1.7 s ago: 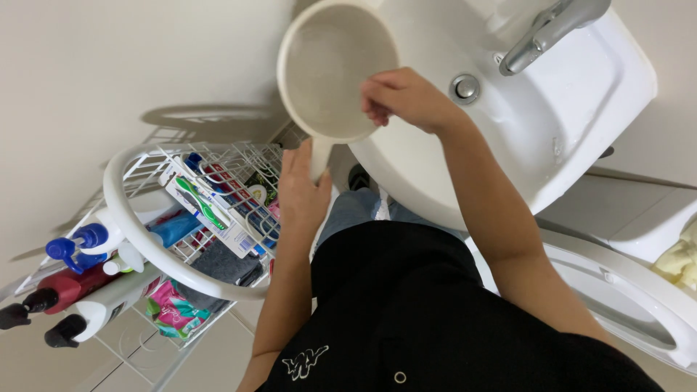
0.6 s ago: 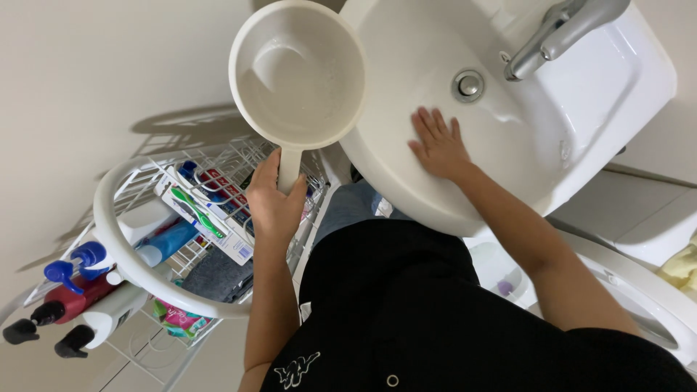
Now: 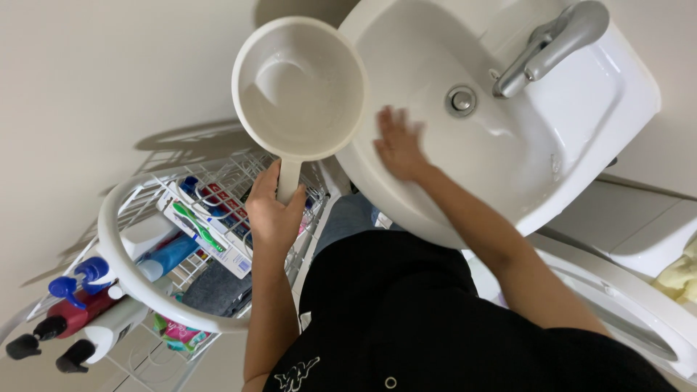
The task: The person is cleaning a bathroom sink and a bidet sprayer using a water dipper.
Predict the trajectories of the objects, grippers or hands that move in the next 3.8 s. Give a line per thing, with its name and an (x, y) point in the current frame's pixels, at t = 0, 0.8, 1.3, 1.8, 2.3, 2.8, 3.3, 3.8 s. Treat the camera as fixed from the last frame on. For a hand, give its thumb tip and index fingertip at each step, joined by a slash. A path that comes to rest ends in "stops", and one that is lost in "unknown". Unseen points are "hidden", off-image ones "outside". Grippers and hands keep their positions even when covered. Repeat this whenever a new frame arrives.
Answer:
cream plastic water dipper: (298, 96) (315, 95) (324, 89) (333, 98) (341, 105) (357, 111) (368, 119) (383, 129)
left hand: (302, 185)/(280, 158) (310, 182)/(294, 155) (314, 178)/(298, 149) (322, 176)/(306, 152) (327, 182)/(310, 155) (334, 189)/(319, 161) (340, 192)/(329, 163) (347, 200)/(339, 170)
right hand: (376, 141)/(379, 114) (384, 117)/(382, 86) (346, 85)/(375, 40) (427, 160)/(445, 133) (424, 160)/(434, 131) (407, 198)/(410, 178) (351, 194)/(358, 169) (464, 223)/(466, 223)

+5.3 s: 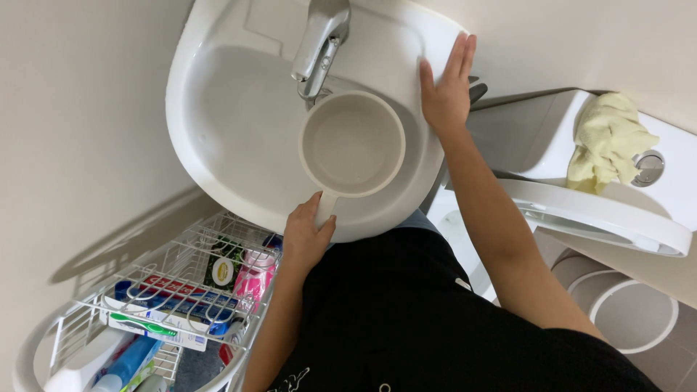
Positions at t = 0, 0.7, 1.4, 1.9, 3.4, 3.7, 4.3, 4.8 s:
cream plastic water dipper: (351, 149) (350, 154) (331, 156) (333, 156) (297, 230) (299, 225) (301, 222) (293, 222)
left hand: (332, 220)/(318, 195) (330, 223)/(317, 196) (318, 227)/(304, 203) (319, 229)/(303, 204) (335, 284)/(315, 270) (339, 278)/(319, 262) (349, 264)/(324, 256) (345, 262)/(322, 255)
right hand: (424, 63)/(463, 36) (417, 62)/(450, 34) (354, 80)/(360, 36) (424, 87)/(461, 52) (376, 120)/(343, 145) (323, 137)/(300, 140) (341, 161)/(339, 147) (327, 167)/(317, 165)

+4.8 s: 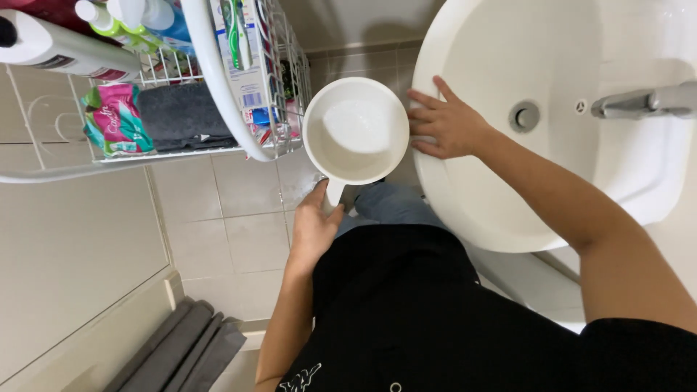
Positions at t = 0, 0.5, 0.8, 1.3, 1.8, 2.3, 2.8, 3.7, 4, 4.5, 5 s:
cream plastic water dipper: (355, 135) (358, 131) (359, 124) (362, 75) (380, 2) outside outside outside outside outside outside
left hand: (339, 210)/(331, 182) (346, 211)/(334, 183) (349, 206)/(332, 180) (355, 164)/(332, 139) (364, 102)/(345, 67) (364, 78)/(345, 41) (367, 70)/(351, 34) (371, 57)/(368, 14) (377, 62)/(370, 21) (379, 63)/(372, 27) (381, 71)/(378, 38)
right hand: (415, 144)/(411, 131) (424, 47)/(426, 41) (419, 107)/(409, 99) (429, 33)/(427, 22) outside outside outside outside outside outside outside

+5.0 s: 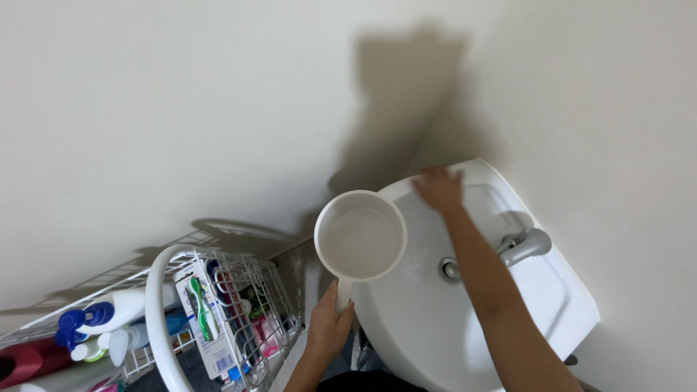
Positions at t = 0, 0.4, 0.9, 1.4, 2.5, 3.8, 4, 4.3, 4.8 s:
cream plastic water dipper: (359, 240) (355, 241) (355, 241) (357, 239) (375, 313) (463, 389) (465, 350) (492, 337) (498, 295)
dark metallic bidet sprayer: (571, 359) (571, 359) (571, 359) (571, 359) (571, 359) (571, 359) (571, 359) (571, 359) (522, 357)
left hand: (350, 307)/(338, 281) (349, 309)/(339, 282) (349, 309)/(336, 282) (352, 309)/(337, 282) outside/(339, 362) outside outside/(432, 388) outside/(460, 372) (474, 371)/(467, 332)
right hand: (415, 181)/(424, 171) (381, 184)/(387, 181) (461, 166)/(481, 157) (446, 170)/(452, 161) (438, 350)/(432, 342) outside outside outside (516, 362)/(521, 355)

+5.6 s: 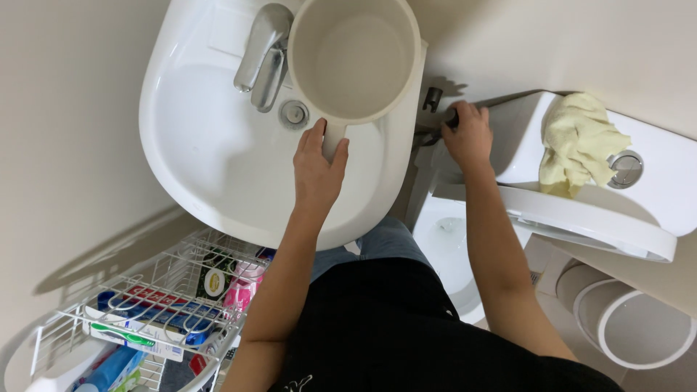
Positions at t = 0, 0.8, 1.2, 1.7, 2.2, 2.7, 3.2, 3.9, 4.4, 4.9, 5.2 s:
cream plastic water dipper: (353, 63) (373, 107) (383, 127) (321, 171) (296, 156) (271, 159) stops
dark metallic bidet sprayer: (452, 118) (444, 179) (426, 190) (392, 216) (329, 203) (292, 182) (294, 181) (300, 192) (303, 200) (304, 195) (303, 193)
left hand: (345, 141)/(322, 121) (384, 155)/(332, 114) (342, 155)/(325, 114) (285, 192)/(279, 160) (276, 170)/(260, 149) (298, 203)/(288, 187) (298, 203)/(292, 186) (304, 204)/(295, 187) (308, 210)/(299, 188) stops
right hand: (445, 126)/(453, 113) (430, 174)/(442, 172) (412, 189)/(417, 177) (375, 206)/(377, 208) (325, 153)/(322, 174) (310, 120)/(310, 122) (308, 111)/(319, 136) (288, 157)/(291, 174) (278, 170)/(290, 187) (307, 157)/(317, 170) (302, 154)/(313, 163)

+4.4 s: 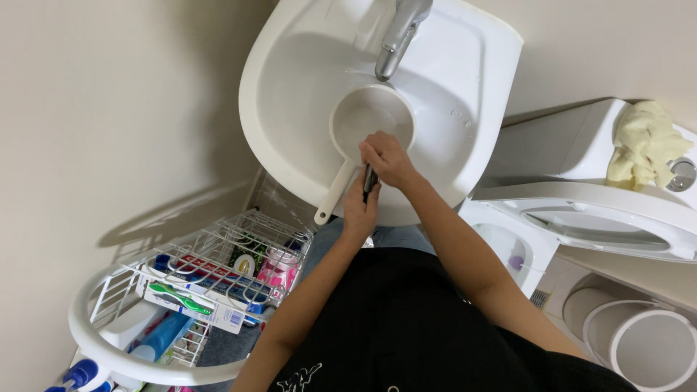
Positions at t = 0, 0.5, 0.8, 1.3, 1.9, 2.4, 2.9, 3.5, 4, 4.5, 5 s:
dark metallic bidet sprayer: (370, 177) (371, 174) (372, 172) (369, 178) (375, 177) (388, 167) (385, 180) (395, 155) (406, 152) (408, 141) (414, 139)
left hand: (375, 187)/(367, 167) (374, 186)/(363, 169) (378, 186)/(365, 166) (377, 191)/(374, 176) (378, 188)/(373, 177) (391, 182)/(382, 167) (393, 185)/(393, 173) (396, 177)/(389, 161) (413, 197)/(412, 175) (415, 191)/(405, 169) (421, 191)/(411, 169)
right hand: (361, 144)/(368, 161) (377, 138)/(384, 152) (376, 133)/(384, 144) (348, 162)/(372, 171) (371, 141)/(388, 163) (401, 135)/(395, 147) (376, 168)/(382, 166) (409, 133)/(411, 129) (415, 115)/(408, 116) (401, 133)/(412, 93) (426, 117)/(425, 103)

